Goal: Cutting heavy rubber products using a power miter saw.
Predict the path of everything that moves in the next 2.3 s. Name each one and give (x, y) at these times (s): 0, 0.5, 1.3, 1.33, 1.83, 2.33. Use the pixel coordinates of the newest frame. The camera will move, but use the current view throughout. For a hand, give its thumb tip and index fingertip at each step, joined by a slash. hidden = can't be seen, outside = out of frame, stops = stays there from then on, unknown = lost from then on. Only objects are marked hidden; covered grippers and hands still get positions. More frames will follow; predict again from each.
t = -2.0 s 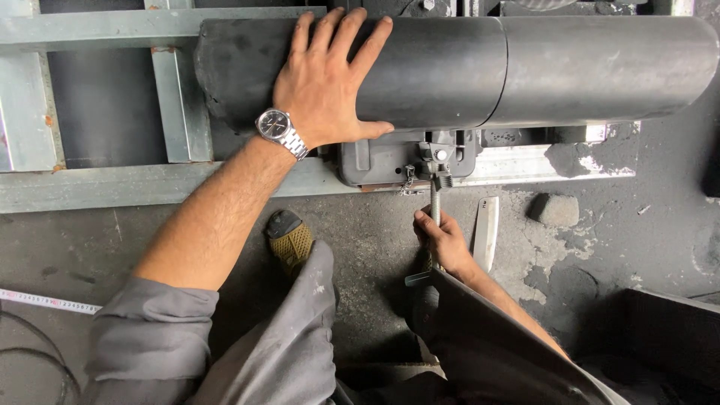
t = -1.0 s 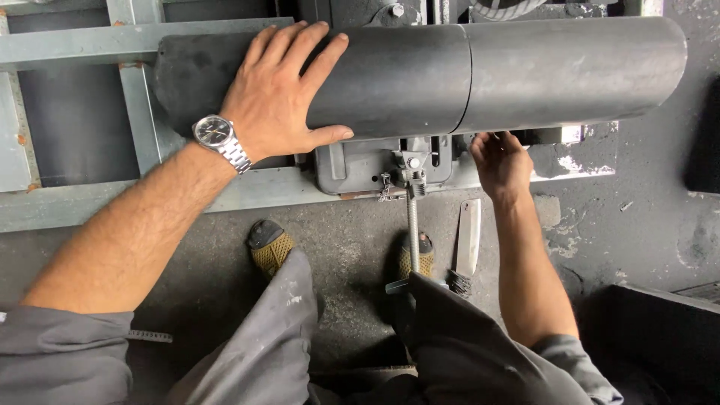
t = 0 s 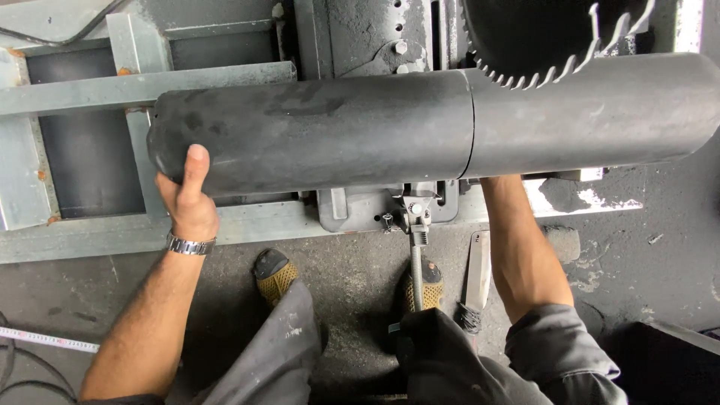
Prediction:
left hand: (203, 153)/(195, 127) (159, 105)/(162, 94) (180, 101)/(180, 84) (179, 101)/(182, 84) (176, 138)/(186, 129) (182, 139)/(191, 132)
right hand: (493, 124)/(469, 115) (527, 132)/(491, 116) (564, 176)/(502, 166) (564, 176)/(503, 167) (434, 170)/(496, 161) (436, 172)/(494, 159)

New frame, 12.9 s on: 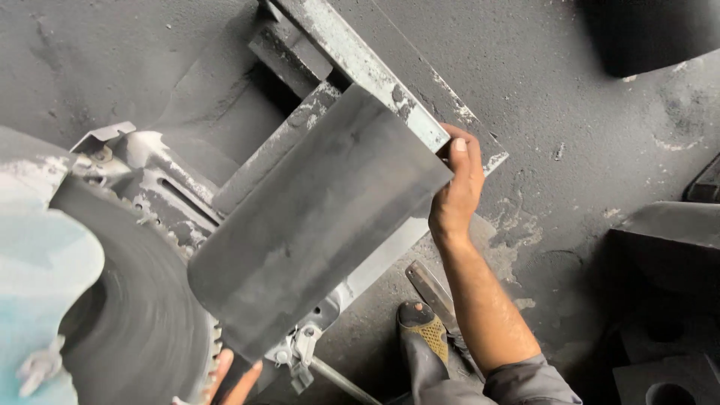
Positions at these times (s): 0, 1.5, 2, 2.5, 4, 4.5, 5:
long black rubber block: (242, 326) (219, 287) (201, 291) (221, 288) (210, 288) (162, 293) (173, 202)
vise screw with T-handle: (343, 382) (343, 382) (343, 382) (343, 382) (299, 399) (299, 385) (313, 330)
miter saw head with circular blade: (96, 287) hidden hidden outside outside stops

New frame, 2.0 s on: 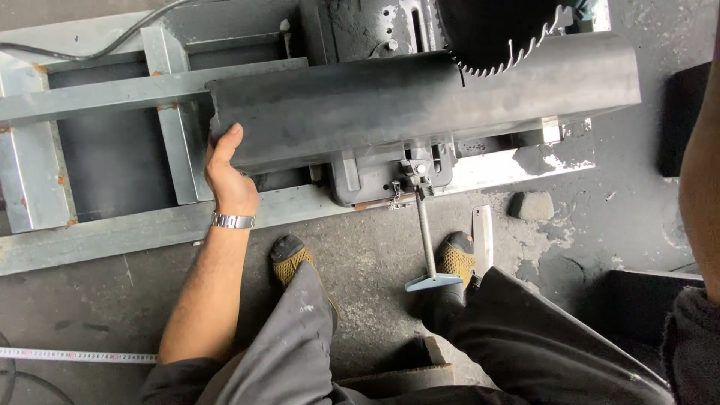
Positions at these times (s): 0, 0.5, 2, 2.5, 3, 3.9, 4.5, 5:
long black rubber block: (428, 104) (435, 115) (434, 107) (358, 94) (359, 65) (389, 80) (416, 105) (430, 108)
vise screw with T-handle: (425, 234) (425, 234) (427, 226) (415, 217) (416, 202) (410, 200) (414, 205) (417, 206)
miter saw head with circular blade: hidden (510, 79) (479, 146) stops
left hand: (238, 131)/(233, 114) (239, 132)/(234, 115) (234, 115)/(228, 93) (209, 106)/(214, 96) (238, 108)/(233, 112) (304, 123)/(296, 103) (325, 132)/(311, 106) (326, 136)/(311, 106)

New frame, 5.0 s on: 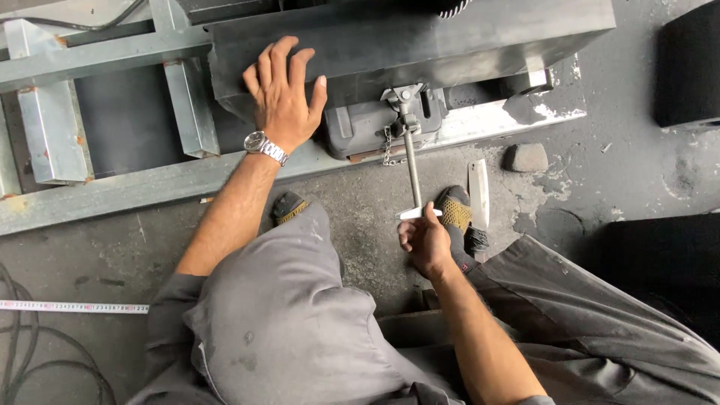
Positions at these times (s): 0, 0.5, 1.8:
right hand: (432, 205)/(408, 221) (408, 210)/(423, 215) (395, 199)/(420, 179)

